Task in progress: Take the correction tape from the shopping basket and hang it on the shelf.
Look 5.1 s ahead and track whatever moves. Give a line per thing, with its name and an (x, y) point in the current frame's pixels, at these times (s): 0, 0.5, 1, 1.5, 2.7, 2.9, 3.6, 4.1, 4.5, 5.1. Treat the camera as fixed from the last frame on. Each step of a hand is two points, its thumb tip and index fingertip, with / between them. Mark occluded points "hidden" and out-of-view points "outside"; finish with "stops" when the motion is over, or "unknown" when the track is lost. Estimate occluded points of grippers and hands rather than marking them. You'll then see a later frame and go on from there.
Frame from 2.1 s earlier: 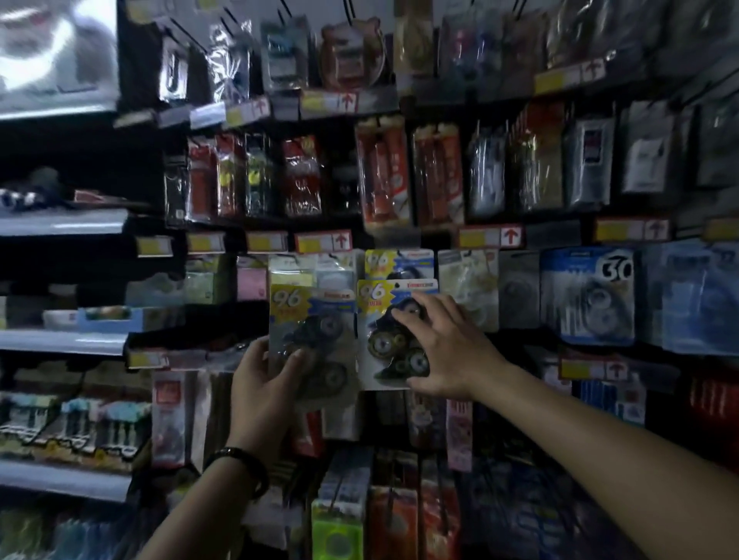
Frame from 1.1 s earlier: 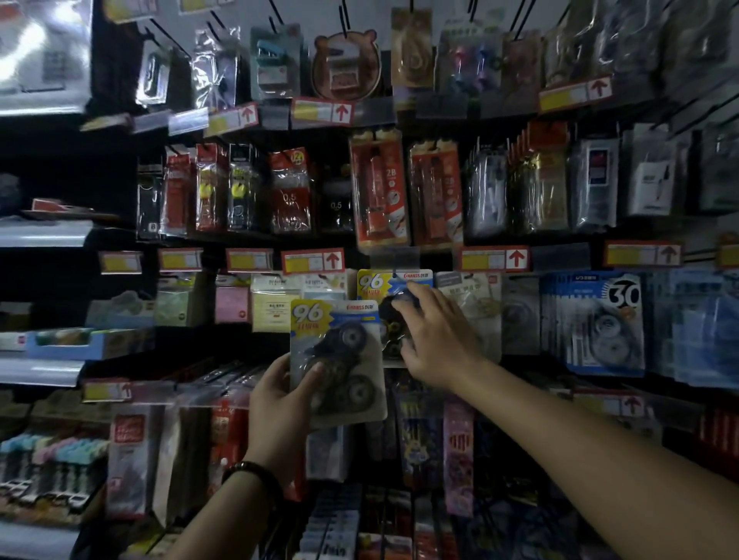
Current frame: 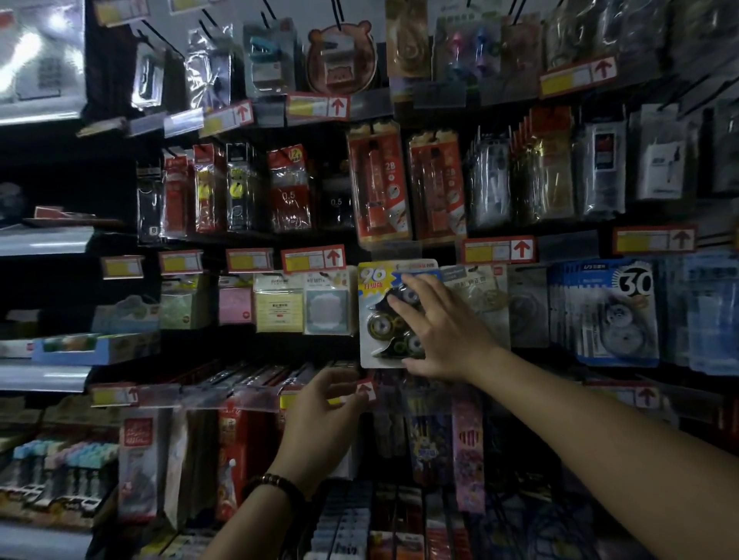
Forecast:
yellow-topped 96 correction tape multipack: hidden hidden hidden outside outside outside outside outside outside (398, 412)
yellow-topped 96 correction tape multipack: hidden hidden hidden hidden hidden outside outside outside (327, 533) (310, 405)
left hand: (365, 388)/(361, 371) (375, 431)/(376, 420) outside outside unknown
right hand: (405, 366)/(398, 297) (403, 361)/(395, 294) outside outside outside outside outside outside outside/(474, 532) (408, 484)/(385, 382)

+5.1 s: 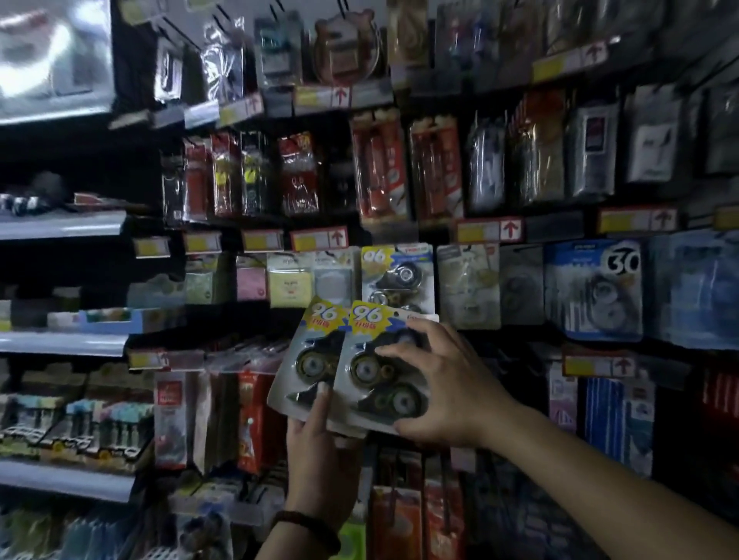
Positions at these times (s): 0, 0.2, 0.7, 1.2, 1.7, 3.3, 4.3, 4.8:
yellow-topped 96 correction tape multipack: (387, 369) (397, 332) (395, 288) (395, 290) (394, 288) hidden hidden hidden
yellow-topped 96 correction tape multipack: (314, 365) (291, 338) (300, 306) (327, 308) (370, 312) (394, 290) hidden hidden
left hand: (329, 386)/(330, 377) (295, 356)/(282, 341) (306, 325)/(294, 316) (334, 332)/(320, 324) (379, 335)/(381, 335) (379, 383)/(372, 376) outside unknown
right hand: (393, 428)/(377, 345) (403, 385)/(386, 319) (405, 330)/(384, 274) (399, 330)/(388, 278) (380, 349)/(382, 281) (395, 337)/(411, 280) outside unknown

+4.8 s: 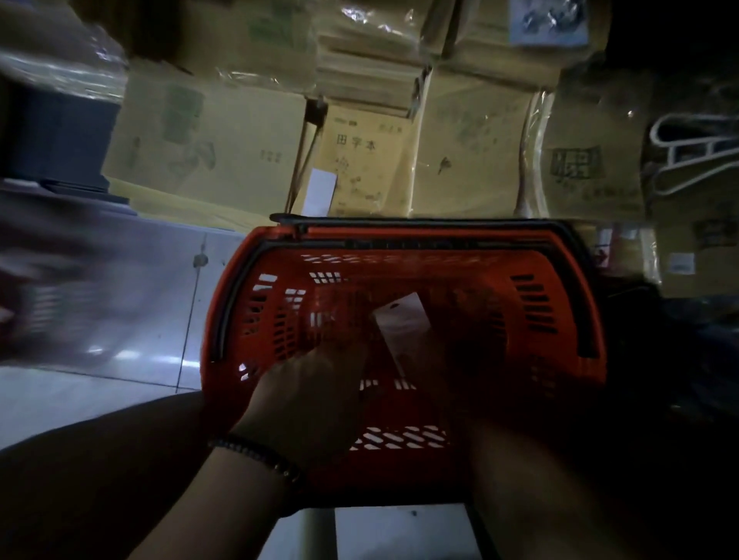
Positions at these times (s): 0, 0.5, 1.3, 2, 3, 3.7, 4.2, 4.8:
small beige correction tape pack: (408, 334) (392, 328) (508, 451) hidden hidden hidden hidden hidden

